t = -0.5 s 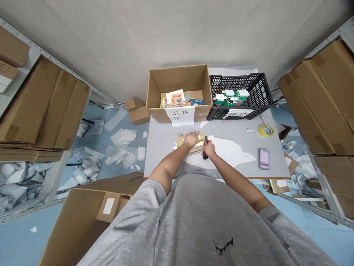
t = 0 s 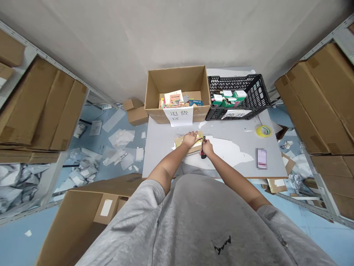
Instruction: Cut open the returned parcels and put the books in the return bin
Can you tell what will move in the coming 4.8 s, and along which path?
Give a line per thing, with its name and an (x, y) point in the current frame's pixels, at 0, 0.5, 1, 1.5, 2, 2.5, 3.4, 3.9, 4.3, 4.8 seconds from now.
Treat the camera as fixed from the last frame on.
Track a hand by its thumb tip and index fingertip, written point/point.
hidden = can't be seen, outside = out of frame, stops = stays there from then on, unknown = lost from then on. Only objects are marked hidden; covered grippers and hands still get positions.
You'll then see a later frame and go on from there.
red and black utility knife: (204, 147) (202, 150) (207, 153) (207, 140) (211, 147) (211, 153) (206, 141) (206, 143) (210, 141) (209, 146)
left hand: (200, 139)/(197, 132) (201, 140)/(197, 133) (200, 141)/(197, 133) (200, 150)/(200, 138) (204, 151)/(200, 142) (205, 152)/(201, 143) (198, 151)/(193, 132) (193, 144)/(188, 130) (188, 142)/(174, 138) (196, 145)/(195, 134)
right hand: (203, 141)/(203, 142) (203, 142)/(201, 142) (207, 146)/(205, 147) (202, 139)/(205, 138) (209, 142)/(208, 140) (209, 150)/(208, 144) (205, 144)/(205, 141) (198, 148)/(204, 144) (204, 145)/(209, 142) (201, 147)/(207, 144)

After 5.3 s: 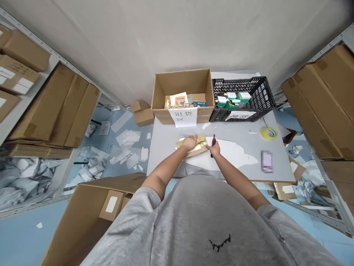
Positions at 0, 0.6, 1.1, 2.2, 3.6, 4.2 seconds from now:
red and black utility knife: (213, 145) (206, 151) (207, 147) (208, 138) (209, 144) (211, 147)
left hand: (200, 142)/(196, 135) (202, 141)/(202, 134) (202, 141)/(202, 135) (202, 152)/(201, 142) (207, 149)/(203, 142) (208, 150)/(203, 143)
right hand: (205, 145)/(211, 143) (206, 145)/(205, 147) unknown

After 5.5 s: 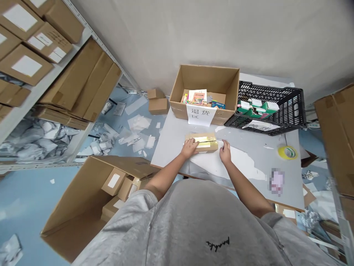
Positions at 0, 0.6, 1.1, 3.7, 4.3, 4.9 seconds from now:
small taped cardboard parcel: (201, 143) (201, 143) (203, 143) (206, 150) stops
red and black utility knife: (225, 146) (225, 147) (225, 147) (221, 146) (200, 150) (200, 150)
left hand: (198, 153)/(199, 143) (191, 142)/(187, 137) (194, 152)/(190, 145) (199, 151)/(190, 145) stops
right hand: (220, 148)/(222, 140) (212, 144)/(216, 139) (212, 152)/(216, 148) (220, 148)/(218, 144) (198, 149)/(198, 149) (198, 149)/(199, 149)

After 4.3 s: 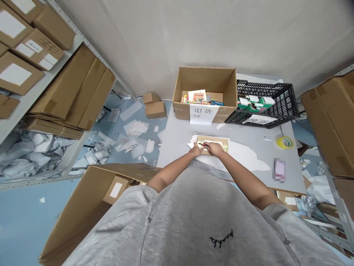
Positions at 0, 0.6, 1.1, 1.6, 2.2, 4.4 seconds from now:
red and black utility knife: (207, 147) (207, 147) (211, 146) (236, 150) (240, 151) (224, 153)
left hand: (204, 148)/(197, 145) (204, 148)/(197, 145) (205, 148)/(197, 144) (204, 148)/(196, 144) (204, 148)/(197, 145) (223, 145)/(223, 140)
right hand: (205, 147)/(204, 146) (205, 146)/(205, 146) (211, 147)/(208, 146) (229, 150)/(226, 150) (238, 152)/(236, 153) (227, 148)/(222, 149)

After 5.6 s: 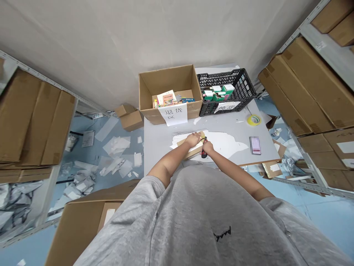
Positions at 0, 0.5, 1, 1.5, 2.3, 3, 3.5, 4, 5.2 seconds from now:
red and black utility knife: (205, 148) (206, 146) (208, 147) (205, 147) (213, 142) (213, 141) (210, 142) (212, 147) (203, 140)
left hand: (201, 139)/(200, 134) (201, 138)/(199, 132) (201, 140)/(201, 133) (202, 139)/(202, 135) (202, 141)/(204, 132) (204, 148)/(201, 139) stops
right hand: (204, 141)/(203, 144) (204, 139)/(206, 142) (206, 145)/(211, 140) (204, 143)/(209, 138) (209, 139)/(211, 139) (210, 136)/(210, 134) (210, 142)/(208, 138) (210, 145)/(207, 141) (197, 147)/(202, 141)

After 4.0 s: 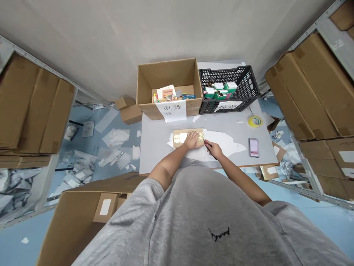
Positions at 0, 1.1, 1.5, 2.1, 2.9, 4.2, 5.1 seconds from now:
red and black utility knife: (209, 147) (201, 140) (206, 137) (206, 135) (206, 138) (200, 139) (199, 140)
right hand: (207, 145)/(205, 141) (194, 146)/(199, 140) (200, 139)/(204, 137) (199, 135)/(204, 135) (205, 134)/(204, 135) (199, 133)/(197, 137) (201, 135)/(200, 136)

